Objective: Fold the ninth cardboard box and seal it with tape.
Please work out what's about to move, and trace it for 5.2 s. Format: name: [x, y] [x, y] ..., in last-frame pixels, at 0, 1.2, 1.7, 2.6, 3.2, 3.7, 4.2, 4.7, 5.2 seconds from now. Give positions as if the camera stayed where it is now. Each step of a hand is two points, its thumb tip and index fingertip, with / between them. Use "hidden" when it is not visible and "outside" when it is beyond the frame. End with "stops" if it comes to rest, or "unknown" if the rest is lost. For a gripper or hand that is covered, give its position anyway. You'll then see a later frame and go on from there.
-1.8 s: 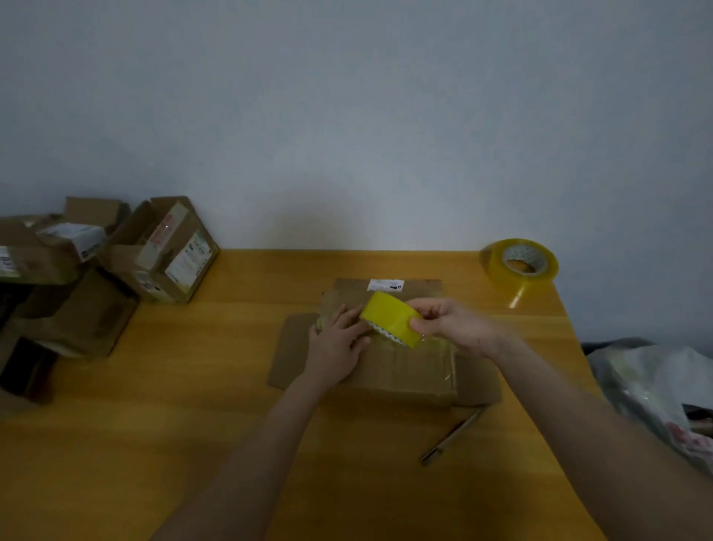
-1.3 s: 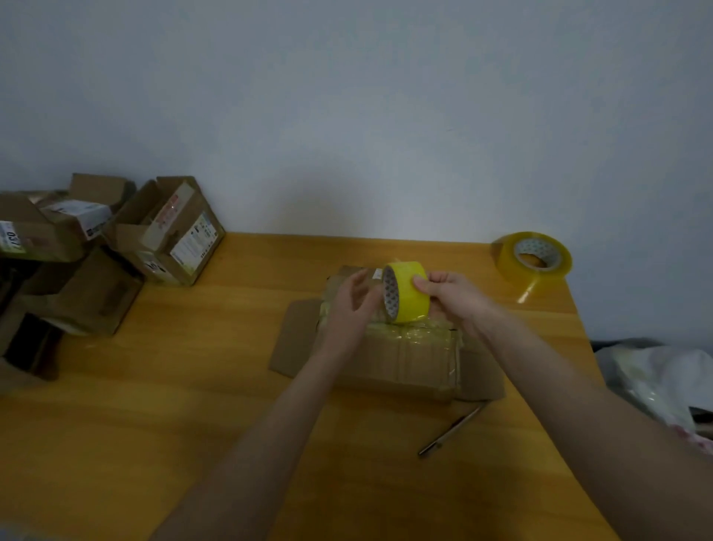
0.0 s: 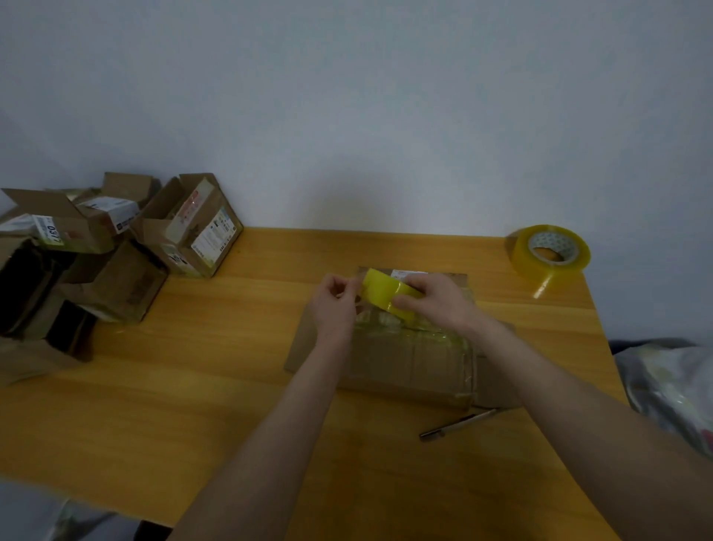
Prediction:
brown cardboard box with taped seam: [407, 346] [407, 346] [412, 343] [432, 345] [438, 333] [436, 323] [396, 305] stops
thin yellow tape roll: [390, 294] [384, 312] [389, 315] [458, 315] [485, 332] [548, 310] [478, 332] [498, 336] [496, 343]
slim metal utility knife: [458, 425] [458, 425] [458, 425] [458, 425] [458, 425] [458, 425] [458, 425] [458, 425] [473, 420]
left hand: [355, 277]/[353, 289] [306, 309]/[311, 314] [343, 331]/[320, 328] [393, 375]/[366, 303] [458, 399]/[437, 312] [441, 378]/[431, 306] [411, 363]/[397, 290] [434, 351]/[437, 294] [474, 406]/[470, 379]
right hand: [390, 299]/[400, 301] [356, 311]/[366, 278] [364, 313]/[369, 287] [433, 317]/[427, 274] [466, 307]/[479, 321] [511, 272]/[535, 293] [469, 310]/[475, 316] [471, 315]/[481, 304] [475, 315]/[470, 314]

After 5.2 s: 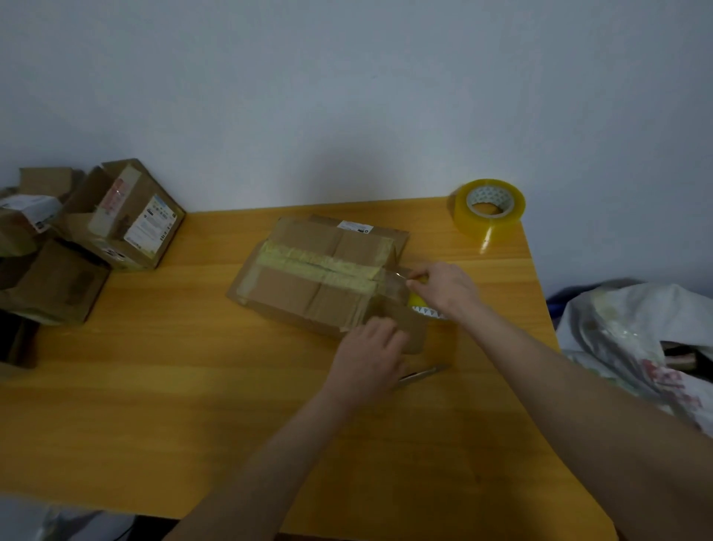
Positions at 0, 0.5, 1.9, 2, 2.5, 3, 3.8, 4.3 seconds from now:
brown cardboard box with taped seam: [321, 276] [321, 276] [324, 272] [324, 274] [330, 286] [358, 287] [364, 282] [352, 294]
thin yellow tape roll: [430, 301] [430, 303] [428, 248] [424, 240] [405, 270] [431, 267] [432, 272] [398, 290]
slim metal utility knife: [412, 377] [366, 321] [362, 366] [362, 366] [362, 366] [318, 370] [225, 384] [225, 384]
left hand: [407, 364]/[402, 339] [360, 326]/[358, 326] [380, 277]/[359, 250] [378, 287]/[362, 256] [311, 303]/[272, 278] [306, 325]/[292, 307] [327, 299]/[306, 274] [360, 253]/[356, 257]
right hand: [407, 276]/[405, 276] [408, 274]/[408, 276] [427, 225]/[428, 219] [424, 222]/[426, 216] [398, 244]/[400, 240] [437, 244]/[439, 237] [433, 250]/[437, 244] [379, 274]/[395, 234]

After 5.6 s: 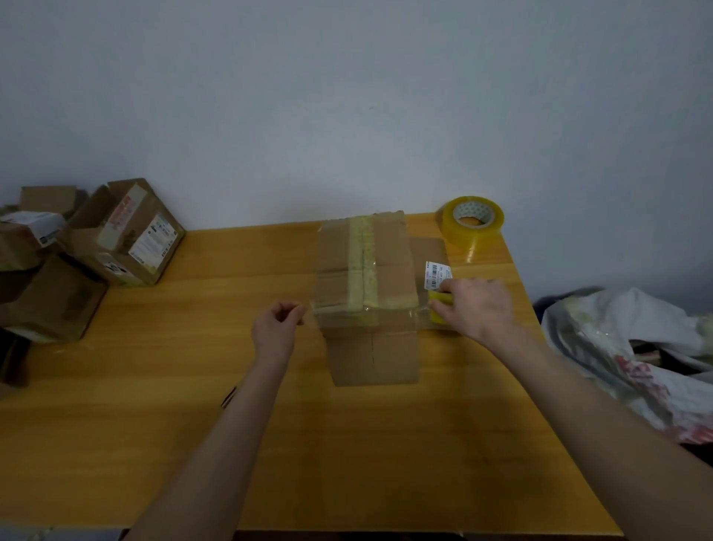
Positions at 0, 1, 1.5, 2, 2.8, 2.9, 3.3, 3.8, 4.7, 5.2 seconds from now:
thin yellow tape roll: [446, 308] [421, 315] [450, 314] [437, 312] [442, 312] [442, 312] [443, 314] [447, 313] [472, 314] [482, 330]
slim metal utility knife: [231, 396] [231, 396] [231, 396] [231, 396] [410, 326] [415, 325] [411, 320] [404, 362] [393, 388] [393, 388]
left hand: [299, 306]/[302, 312] [354, 328]/[375, 307] [349, 326]/[375, 296] [294, 347]/[284, 325] [394, 335]/[393, 327] [401, 331]/[399, 321] [402, 331]/[403, 319] [386, 361]/[387, 352] [453, 294]/[456, 283] [438, 303]/[430, 305]
right hand: [428, 291]/[439, 285] [403, 307]/[412, 296] [432, 307]/[441, 296] [426, 302]/[426, 293] [432, 296]/[432, 298] [432, 295]/[431, 297] [432, 298]/[429, 301] [437, 292]/[434, 297] [465, 302]/[461, 290] [470, 339]/[465, 318]

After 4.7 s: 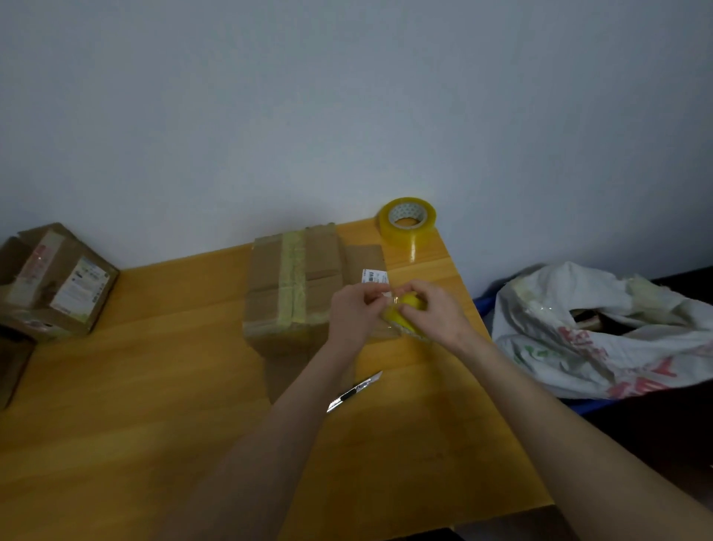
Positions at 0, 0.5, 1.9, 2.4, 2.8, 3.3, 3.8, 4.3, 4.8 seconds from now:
brown cardboard box with taped seam: [295, 293] [295, 293] [300, 297] [257, 304] [255, 307] [216, 310] [220, 315] [296, 302] [295, 302]
thin yellow tape roll: [405, 316] [419, 329] [416, 346] stops
left hand: [386, 299]/[388, 288] [372, 311]/[365, 313] [267, 331]/[245, 307] [255, 317]/[218, 295] [232, 333]/[185, 302] [161, 320]/[148, 291] [212, 321]/[179, 316] [267, 312]/[243, 289] [321, 325]/[320, 296]
right hand: [398, 306]/[393, 294] [409, 340]/[403, 320] [340, 324]/[337, 291] [285, 316]/[282, 320] [282, 269]/[308, 239] [249, 312]/[271, 314] [260, 292]/[287, 275] [324, 303]/[351, 299] [397, 363]/[416, 374]

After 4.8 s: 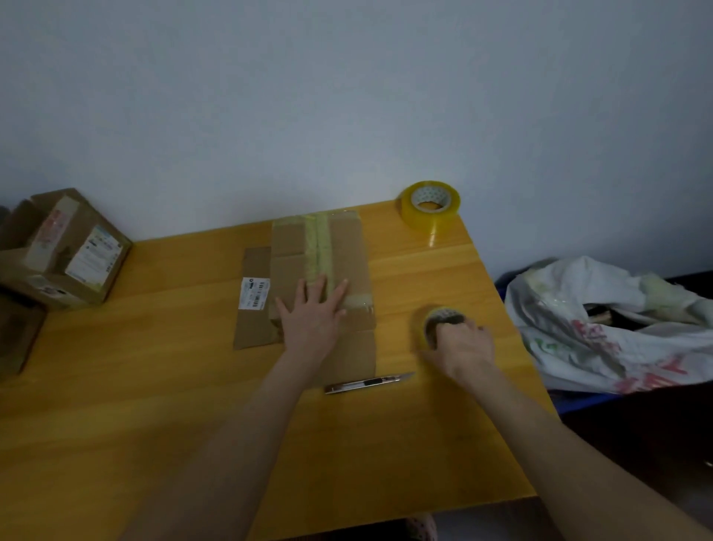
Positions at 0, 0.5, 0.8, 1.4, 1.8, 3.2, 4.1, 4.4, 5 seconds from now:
thin yellow tape roll: [443, 331] [406, 285] [388, 293] [383, 285] [396, 305] [382, 298] [415, 296] stops
slim metal utility knife: [368, 383] [368, 383] [368, 383] [368, 383] [368, 383] [368, 383] [368, 383] [386, 385] [379, 302]
left hand: [346, 304]/[345, 275] [387, 269]/[384, 259] [357, 270]/[353, 274] [283, 280]/[285, 280] [254, 292]/[256, 300] [302, 309]/[309, 280] [332, 326]/[347, 284] [386, 393]/[380, 376] [366, 318]/[372, 303]
right hand: [422, 346]/[441, 357] [397, 285]/[400, 290] [373, 287]/[393, 297] [368, 281]/[393, 285] [380, 297]/[400, 303] [372, 282]/[384, 286] [403, 287]/[399, 278] [404, 285]/[401, 284] [401, 280]/[398, 282]

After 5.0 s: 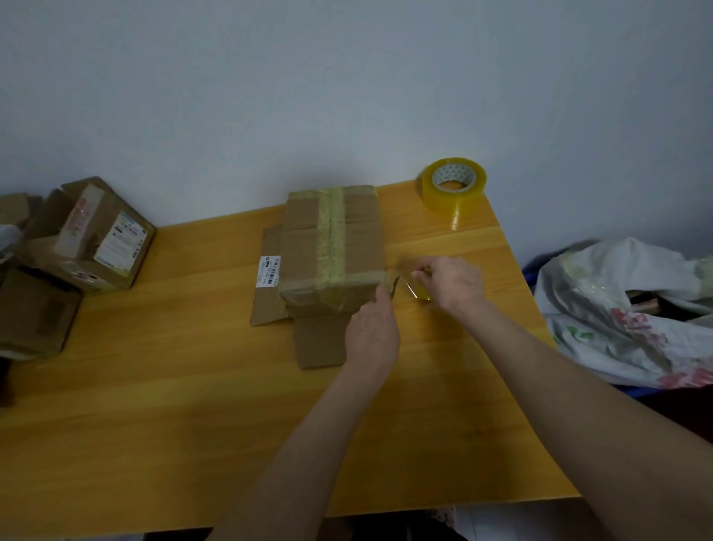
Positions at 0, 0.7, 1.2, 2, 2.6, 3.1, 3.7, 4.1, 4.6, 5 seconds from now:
brown cardboard box with taped seam: [331, 257] [331, 257] [331, 257] [331, 257] [331, 257] [331, 257] [330, 254] [331, 257] [367, 258] [364, 257]
thin yellow tape roll: [430, 287] [436, 290] [441, 284] [467, 283] [476, 290] [485, 311] [493, 309] stops
slim metal utility knife: [392, 290] [398, 336] [383, 358] [383, 358] [383, 358] [388, 354] [424, 338] stops
left hand: [378, 306]/[385, 291] [381, 350]/[388, 333] [401, 266]/[399, 247] [439, 244]/[459, 245] [457, 272]/[444, 269] [373, 359]/[367, 349] [338, 307]/[347, 288] [322, 292]/[288, 268] [346, 294]/[312, 262] [318, 301]/[310, 275]
right hand: [416, 266]/[414, 268] [423, 258]/[422, 261] [434, 253]/[431, 254] [465, 264]/[478, 234] [469, 285]/[464, 262] [471, 322]/[463, 293] [407, 286]/[408, 263] [350, 282]/[367, 254] [400, 287]/[409, 249] [418, 285]/[409, 246]

